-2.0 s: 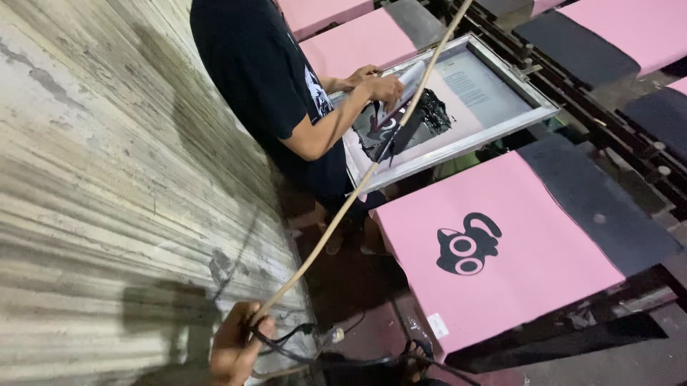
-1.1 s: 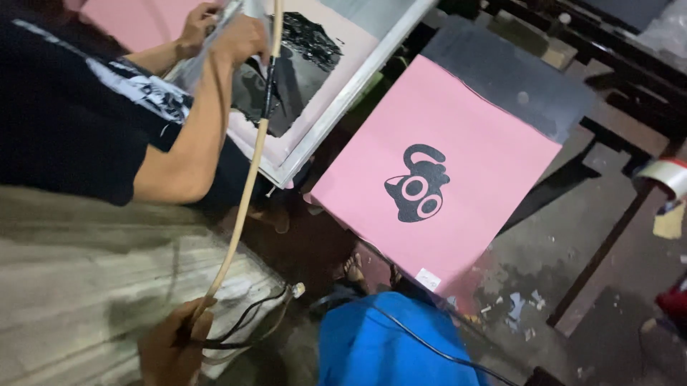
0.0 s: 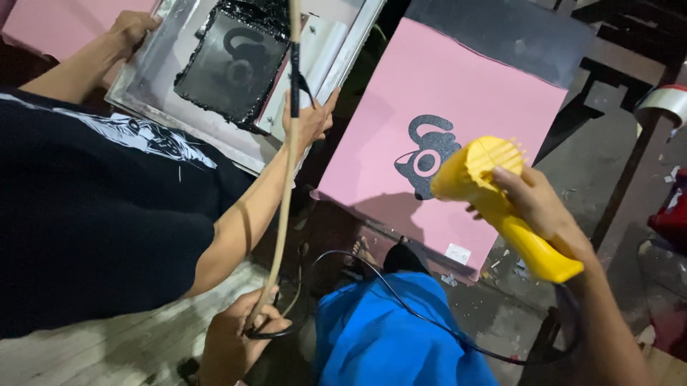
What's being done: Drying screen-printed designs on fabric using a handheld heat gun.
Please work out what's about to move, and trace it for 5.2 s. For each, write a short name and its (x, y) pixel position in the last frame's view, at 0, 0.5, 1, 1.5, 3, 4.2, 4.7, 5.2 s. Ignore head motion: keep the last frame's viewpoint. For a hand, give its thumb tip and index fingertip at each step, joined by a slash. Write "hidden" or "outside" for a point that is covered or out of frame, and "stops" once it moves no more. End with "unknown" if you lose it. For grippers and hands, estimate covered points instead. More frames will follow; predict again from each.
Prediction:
yellow heat gun: (496, 198) (485, 185) (498, 200) (479, 197) (453, 176) (453, 161) (459, 177) (477, 161)
beige power cable with black tape: (291, 166) (261, 162) (230, 142) (213, 98) (218, 55) (225, 51) (221, 40) (229, 36)
left hand: (284, 315)/(278, 287) (259, 306)/(253, 303) (259, 266)/(240, 288) (238, 222)/(205, 247) (218, 180)/(186, 193) (221, 177)/(189, 189) (220, 175)/(186, 186) (224, 172)/(191, 182)
right hand: (496, 168)/(476, 168) (485, 161)/(469, 158) (486, 173)/(468, 172) (478, 168)/(460, 172) (449, 145)/(444, 149) (456, 127)/(447, 134) (466, 140)/(457, 150) (487, 131)/(477, 135)

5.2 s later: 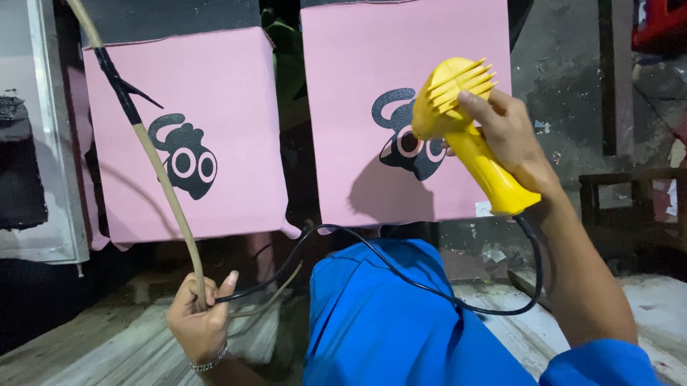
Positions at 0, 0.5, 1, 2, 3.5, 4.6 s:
yellow heat gun: (465, 131) (477, 152) (492, 166) (487, 135) (453, 127) (453, 88)
beige power cable with black tape: (151, 152) (154, 150) (158, 143) (132, 151) (98, 149) (91, 161)
left hand: (233, 277)/(209, 310) (235, 276)/(213, 306) (238, 270)/(213, 300) (227, 278)/(204, 311) (209, 285)/(188, 317) (199, 309)/(182, 327)
right hand: (461, 101)/(447, 101) (467, 122)/(452, 125) (487, 140)/(470, 140) (485, 83)/(469, 84) (442, 96)/(438, 107) (448, 52)/(439, 54)

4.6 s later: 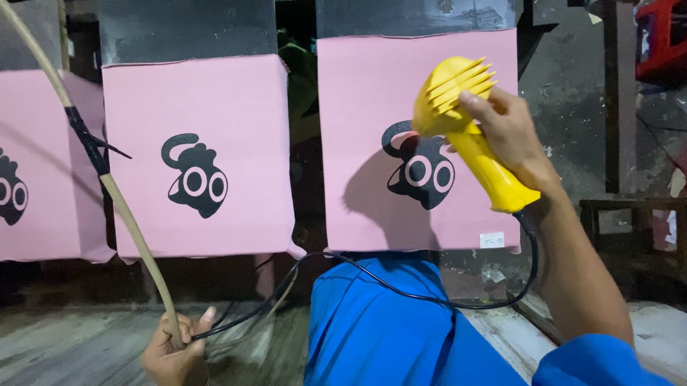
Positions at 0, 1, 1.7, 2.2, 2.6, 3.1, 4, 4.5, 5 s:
yellow heat gun: (467, 129) (439, 140) (443, 126) (452, 131) (462, 126) (471, 117) (426, 126) (425, 130) (486, 153)
beige power cable with black tape: (108, 180) (103, 203) (101, 203) (106, 199) (102, 199) (105, 187) (102, 192) (106, 198) (116, 184)
left hand: (205, 329)/(188, 347) (205, 333)/(184, 366) (203, 335)/(183, 370) (204, 332)/(181, 368) (202, 333)/(181, 368) (202, 327)/(181, 364) (204, 334)/(185, 363) (207, 338)/(189, 367) (211, 325)/(193, 352)
right hand: (464, 97)/(454, 95) (430, 107)/(421, 105) (431, 92)/(425, 88) (447, 94)/(431, 99) (464, 88)/(446, 96) (475, 79)/(460, 79) (425, 91)/(409, 95) (420, 97)/(409, 102) (491, 117)/(472, 118)

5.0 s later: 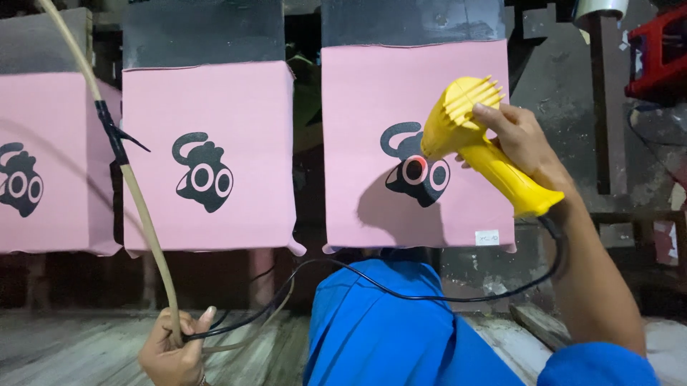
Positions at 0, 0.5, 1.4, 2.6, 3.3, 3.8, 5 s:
yellow heat gun: (476, 145) (477, 124) (499, 174) (486, 221) (496, 228) (454, 206) (447, 184)
beige power cable with black tape: (128, 172) (124, 168) (130, 161) (148, 178) (152, 179) (148, 200) (141, 196)
right hand: (477, 108)/(463, 113) (482, 90)/(465, 89) (498, 143)/(483, 143) (477, 198)/(465, 193) (492, 202)/(478, 198) (445, 185)/(434, 176) (443, 155)/(433, 157)

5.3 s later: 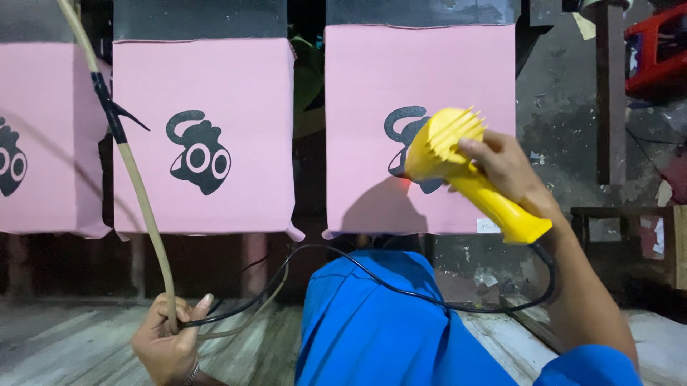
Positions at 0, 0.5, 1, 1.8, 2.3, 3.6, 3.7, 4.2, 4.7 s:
yellow heat gun: (464, 169) (444, 145) (460, 132) (450, 93) (292, 158) (179, 178) (187, 174) (180, 187) (159, 173)
beige power cable with black tape: (131, 163) (116, 156) (110, 159) (105, 170) outside outside outside (2, 173) outside
left hand: (207, 300)/(186, 324) (200, 303)/(175, 327) (196, 309)/(176, 332) (177, 304)/(164, 327) (16, 298)/(1, 291) outside outside outside outside
right hand: (461, 142)/(448, 142) (442, 114)/(430, 117) (460, 99)/(448, 102) (439, 54)/(439, 61) (298, 133)/(290, 129) (162, 154)/(184, 154) (166, 150)/(195, 145) (157, 164)/(185, 161) (131, 147)/(166, 147)

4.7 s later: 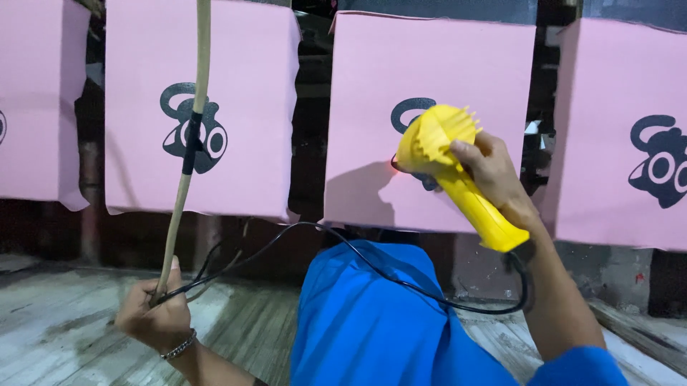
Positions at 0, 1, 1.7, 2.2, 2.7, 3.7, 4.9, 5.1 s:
yellow heat gun: (453, 169) (455, 166) (476, 161) (502, 168) (509, 167) (495, 142) (477, 122) (457, 118)
beige power cable with black tape: (191, 150) (199, 143) (199, 135) (199, 128) (205, 123) (192, 130) stops
left hand: (172, 260)/(167, 288) (179, 255)/(176, 285) (179, 250)/(175, 277) (184, 243)/(177, 274) (186, 234)/(182, 262) (180, 246)/(175, 275) stops
right hand: (452, 141)/(438, 140) (455, 135)/(439, 136) (477, 133)/(463, 137) (511, 139)/(490, 134) (523, 137)/(500, 134) (508, 108)/(484, 114) (481, 88)/(467, 92) (460, 86)/(448, 90)

